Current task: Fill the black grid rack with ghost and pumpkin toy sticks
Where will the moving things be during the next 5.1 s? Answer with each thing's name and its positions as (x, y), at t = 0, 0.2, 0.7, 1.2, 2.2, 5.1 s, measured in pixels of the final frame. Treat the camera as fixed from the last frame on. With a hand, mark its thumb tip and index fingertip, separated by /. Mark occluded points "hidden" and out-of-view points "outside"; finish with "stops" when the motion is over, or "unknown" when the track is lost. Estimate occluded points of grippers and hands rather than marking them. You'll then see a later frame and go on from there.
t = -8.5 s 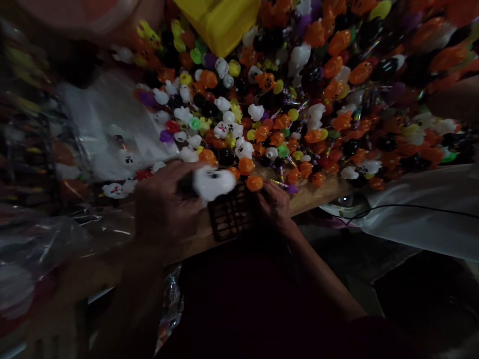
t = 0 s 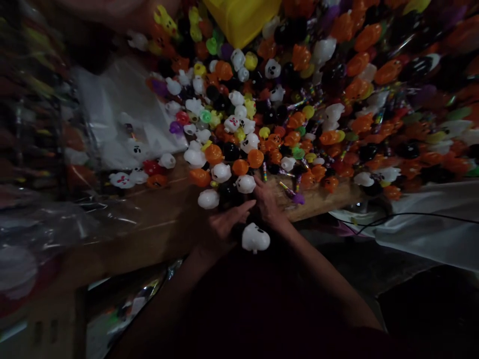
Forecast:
white ghost toy stick: (255, 237) (242, 220) (266, 229) (252, 216) (232, 249) (277, 279)
left hand: (245, 220)/(256, 205) (241, 212)/(246, 200) (250, 211)/(260, 191) (245, 211)/(249, 192) (223, 224)/(231, 202) (249, 231)/(266, 220)
right hand: (241, 191)/(238, 192) (237, 195)/(235, 189) (279, 174)/(276, 171) (262, 161)/(263, 165) (269, 192)/(265, 183) (223, 174)/(230, 189)

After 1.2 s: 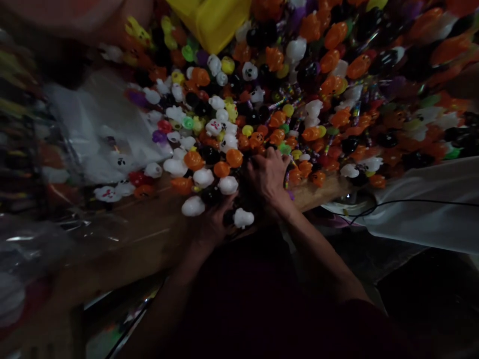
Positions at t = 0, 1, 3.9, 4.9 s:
white ghost toy stick: (243, 217) (217, 254) (268, 278) (222, 233)
left hand: (236, 213)/(238, 194) (209, 229)/(214, 207) (239, 233)/(254, 221) (209, 188)/(223, 158)
right hand: (249, 163)/(251, 166) (256, 192)/(251, 184) (207, 180)/(214, 193) (273, 105)/(270, 112)

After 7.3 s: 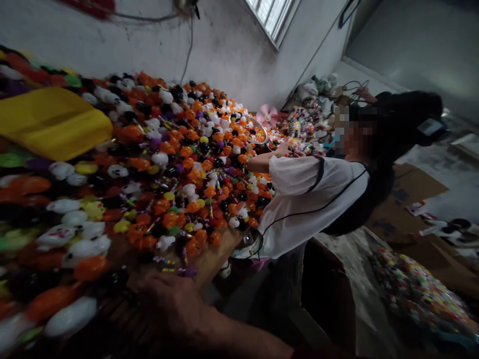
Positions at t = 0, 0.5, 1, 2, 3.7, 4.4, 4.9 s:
white ghost toy stick: hidden (103, 290) (135, 304) (65, 330) hidden hidden outside
orange pumpkin toy stick: hidden hidden hidden hidden hidden (101, 201) (58, 345)
black toy stick: (111, 282) (106, 275) (100, 267) stops
right hand: (124, 313)/(119, 293) outside (91, 353)/(105, 350) outside (175, 233)/(165, 230) (129, 203)/(135, 201) (54, 358)/(70, 358)

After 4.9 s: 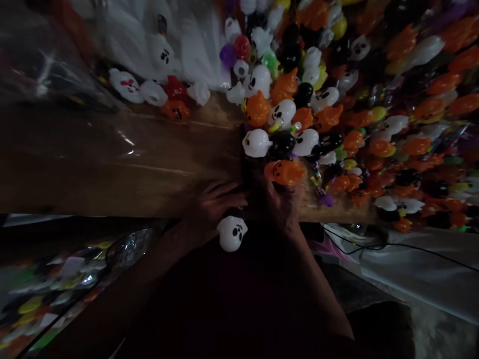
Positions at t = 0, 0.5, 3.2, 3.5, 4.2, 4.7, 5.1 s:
white ghost toy stick: (232, 232) (237, 227) hidden hidden (301, 166) (297, 184) (248, 166)
orange pumpkin toy stick: (285, 173) (265, 170) (229, 163) stops
black grid rack: (263, 184) (263, 184) hidden hidden (253, 178) (254, 175) (253, 179)
right hand: (260, 176)/(258, 184) (249, 174)/(255, 183) (347, 157)/(336, 165) (303, 190)/(303, 190) (318, 188)/(305, 179) (286, 202)/(276, 203) (274, 184)/(266, 181)

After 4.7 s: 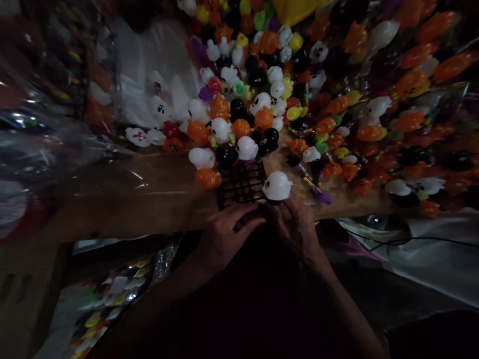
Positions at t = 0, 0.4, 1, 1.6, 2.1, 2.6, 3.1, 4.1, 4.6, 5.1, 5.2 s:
white ghost toy stick: (277, 185) (232, 177) hidden hidden hidden hidden hidden hidden hidden hidden hidden
black toy stick: hidden hidden hidden hidden hidden hidden (271, 171) (236, 170) (234, 169) (239, 169) (239, 169)
right hand: (268, 203)/(263, 206) (256, 189)/(253, 188) (236, 178)/(227, 170) (230, 179)/(226, 178) (324, 123)/(311, 132) (348, 79)/(344, 85) (270, 182)/(272, 184) (242, 185)/(243, 191) (244, 187)/(246, 193) (242, 192)/(239, 186) (279, 175)/(273, 162)

